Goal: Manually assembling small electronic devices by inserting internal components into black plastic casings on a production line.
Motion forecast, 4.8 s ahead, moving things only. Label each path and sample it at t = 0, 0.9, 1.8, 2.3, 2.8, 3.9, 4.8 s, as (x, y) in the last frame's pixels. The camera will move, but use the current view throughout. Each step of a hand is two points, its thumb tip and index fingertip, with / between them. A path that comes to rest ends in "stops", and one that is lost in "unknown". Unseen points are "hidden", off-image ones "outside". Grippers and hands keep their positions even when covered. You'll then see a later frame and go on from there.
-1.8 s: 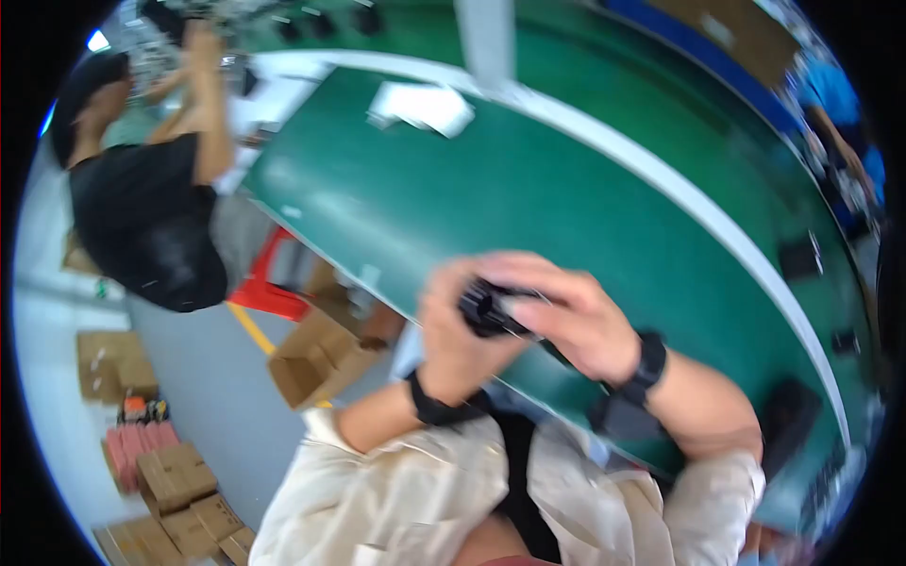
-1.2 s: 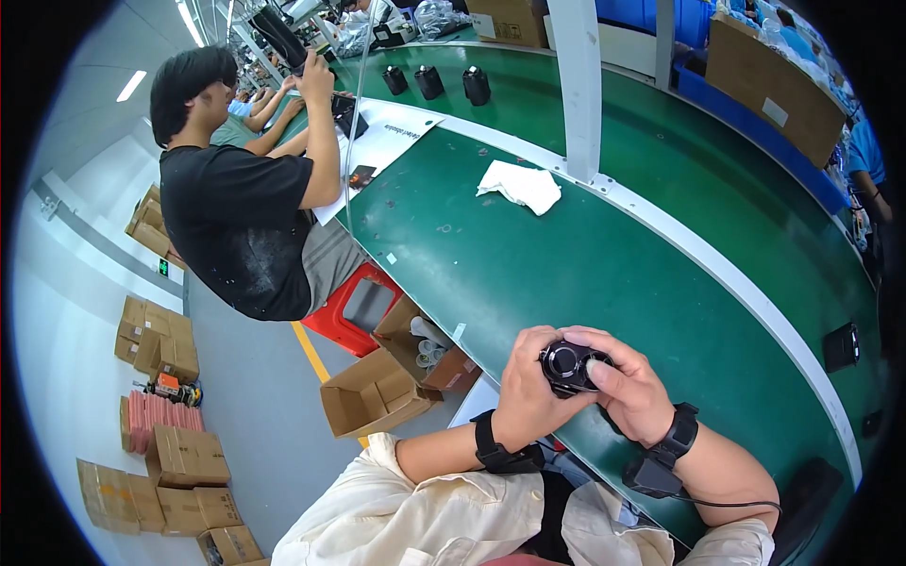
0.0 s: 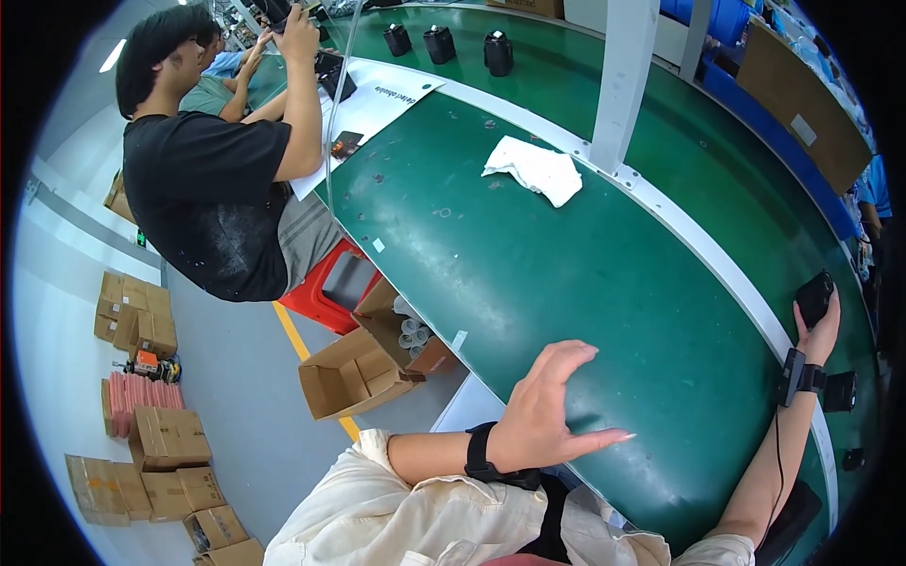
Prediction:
black plastic device casing: (814, 299) (839, 355) stops
black plastic device casing: (498, 54) (498, 54) (498, 54) (492, 45) (500, 51) (616, 350) (581, 382)
left hand: (618, 430)/(591, 346) (536, 304)/(500, 242) (548, 330)/(528, 271) (550, 332)/(530, 277) (551, 323)/(528, 271) (600, 414)/(601, 298) (596, 388)/(567, 316)
right hand: (835, 294)/(829, 280) (771, 249)/(812, 218) (525, 66)/(566, 22) (531, 69)/(570, 37) (540, 76)/(574, 58) (605, 382)/(621, 305) (590, 405)/(604, 332)

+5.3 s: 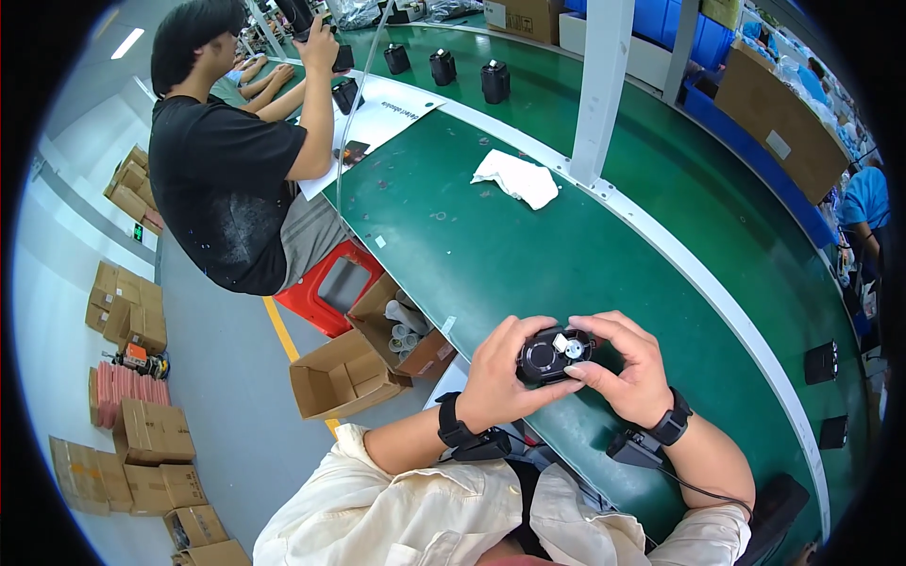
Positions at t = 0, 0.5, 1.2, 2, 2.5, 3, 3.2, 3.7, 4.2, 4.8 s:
black plastic device casing: (555, 354) (546, 372) (591, 386) (578, 382) (579, 385) (587, 393) (591, 394) (592, 418) stops
left hand: (568, 384)/(550, 317) (565, 415)/(572, 316) (593, 428)/(602, 341) (579, 418)/(585, 336) (594, 421)/(591, 337) (594, 427)/(599, 350) (595, 426)/(601, 343) (585, 457)/(622, 376) (582, 461)/(620, 383) (594, 444)/(619, 367)
right hand: (574, 370)/(575, 324) (570, 383)/(560, 338) (604, 375)/(603, 336) (610, 326)/(597, 322) (649, 360)/(646, 344) (596, 399)/(606, 385) (605, 391)/(612, 381) (621, 420)/(617, 400) (615, 412)/(618, 397) (610, 392)/(618, 386)

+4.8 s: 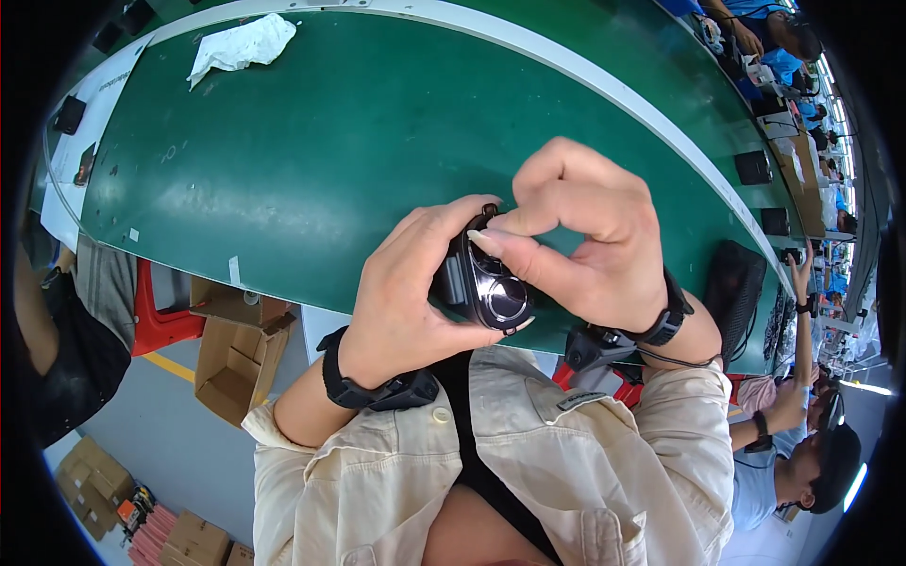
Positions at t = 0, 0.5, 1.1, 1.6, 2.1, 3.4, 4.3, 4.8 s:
black plastic device casing: (486, 276) (480, 267) (478, 267) (472, 258) (461, 253) (670, 51) stops
black plastic device casing: hidden hidden hidden hidden hidden outside (438, 225) (440, 284)
left hand: (509, 312)/(490, 201) (499, 296)/(469, 191) (500, 295)/(460, 191) (498, 288)/(450, 186) (483, 270)/(429, 180) (410, 78)/(388, 36) (409, 236)/(381, 153) (409, 240)/(359, 174)
right hand: (496, 245)/(504, 233) (475, 216)/(463, 198) (462, 227)/(425, 197) (460, 213)/(405, 194) (447, 306)/(417, 190) outside (419, 292)/(421, 165) (431, 283)/(423, 235)

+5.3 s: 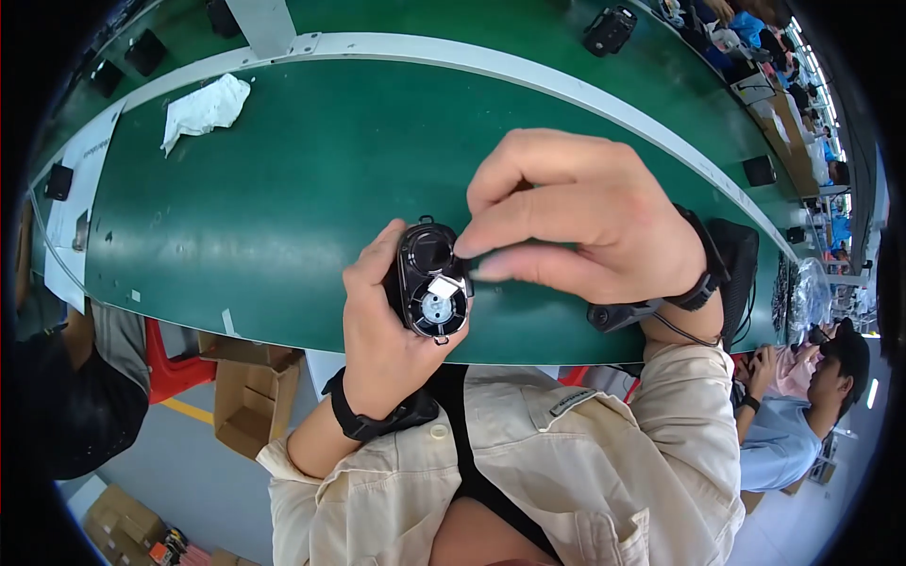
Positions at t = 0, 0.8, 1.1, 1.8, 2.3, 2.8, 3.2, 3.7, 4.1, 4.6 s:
black plastic device casing: (432, 280) (423, 271) (427, 270) (422, 266) (416, 267) (417, 266) (486, 46) (596, 25) stops
black plastic device casing: (224, 16) (224, 16) (224, 16) (224, 16) (224, 16) (224, 16) (224, 16) (224, 16) outside (413, 245)
left hand: (463, 299)/(392, 231) (476, 295)/(396, 228) (483, 302)/(395, 231) (465, 291)/(395, 229) (458, 289)/(384, 227) (446, 291)/(363, 227) (448, 283)/(324, 208) (456, 296)/(341, 214) (456, 294)/(343, 209) (461, 295)/(300, 210)
right hand: (495, 272)/(473, 243) (455, 330)/(466, 293) (445, 315)/(420, 226) (421, 290)/(378, 218) (416, 269)/(378, 215) (410, 313)/(373, 219) (454, 88)/(485, 29) outside (300, 7)/outside (437, 318)/(330, 183)

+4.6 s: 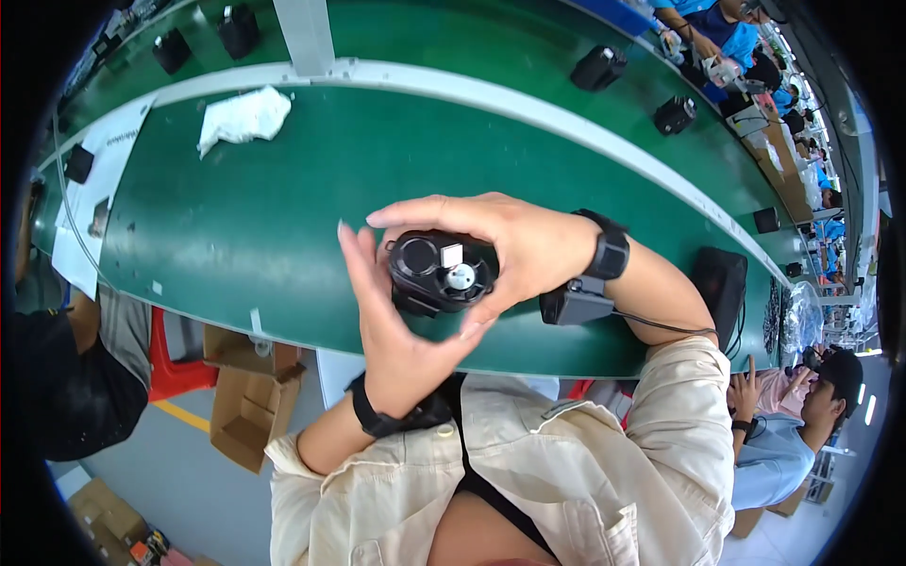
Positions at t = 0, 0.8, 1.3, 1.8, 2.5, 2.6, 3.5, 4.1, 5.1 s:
black plastic device casing: (440, 269) (441, 294) (439, 295) (443, 316) (432, 307) (433, 306) (417, 325) stops
left hand: (479, 315)/(341, 230) (485, 302)/(394, 261) (466, 296)/(399, 267) (467, 316)/(415, 277) (457, 307)/(407, 282) (458, 307)/(407, 282) (455, 322)/(392, 269) (456, 316)/(396, 274) (457, 327)/(397, 277)
right hand: (463, 332)/(377, 208) (469, 269)/(495, 272) (463, 271)/(487, 277) (460, 279)/(475, 279) (448, 252)/(418, 249) (446, 254)/(414, 253) (429, 275)/(382, 274) (421, 295)/(379, 289) (446, 321)/(430, 304)

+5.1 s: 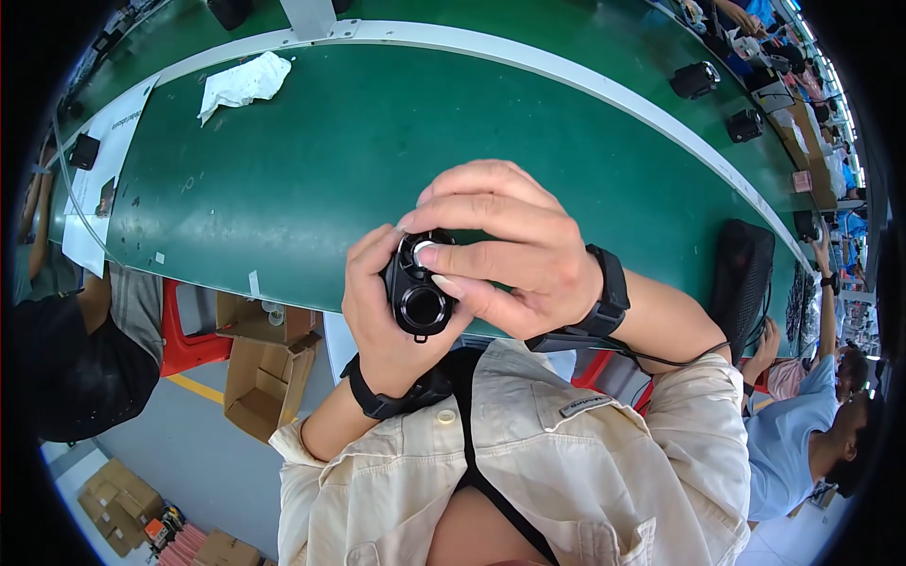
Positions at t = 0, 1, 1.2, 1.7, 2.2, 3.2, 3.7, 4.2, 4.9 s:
black plastic device casing: (420, 284) (431, 283) (436, 283) (445, 285) (451, 270) (487, 144) (602, 25) (626, 38) (626, 38)
black plastic device casing: hidden hidden hidden hidden hidden outside outside (438, 5) (436, 252)
left hand: (467, 287)/(398, 230) (475, 277)/(405, 224) (479, 278)/(408, 222) (473, 279)/(421, 225) (478, 271)/(421, 212) (489, 279)/(412, 212) (483, 277)/(427, 221) (482, 283)/(412, 219) (488, 287)/(415, 206)
right hand: (451, 278)/(432, 257) (518, 259)/(456, 226) (523, 255)/(461, 228) (500, 246)/(470, 228) (475, 228)/(433, 201) (477, 175)/(466, 93) (573, 24)/outside (423, 21)/outside (496, 256)/(443, 226)

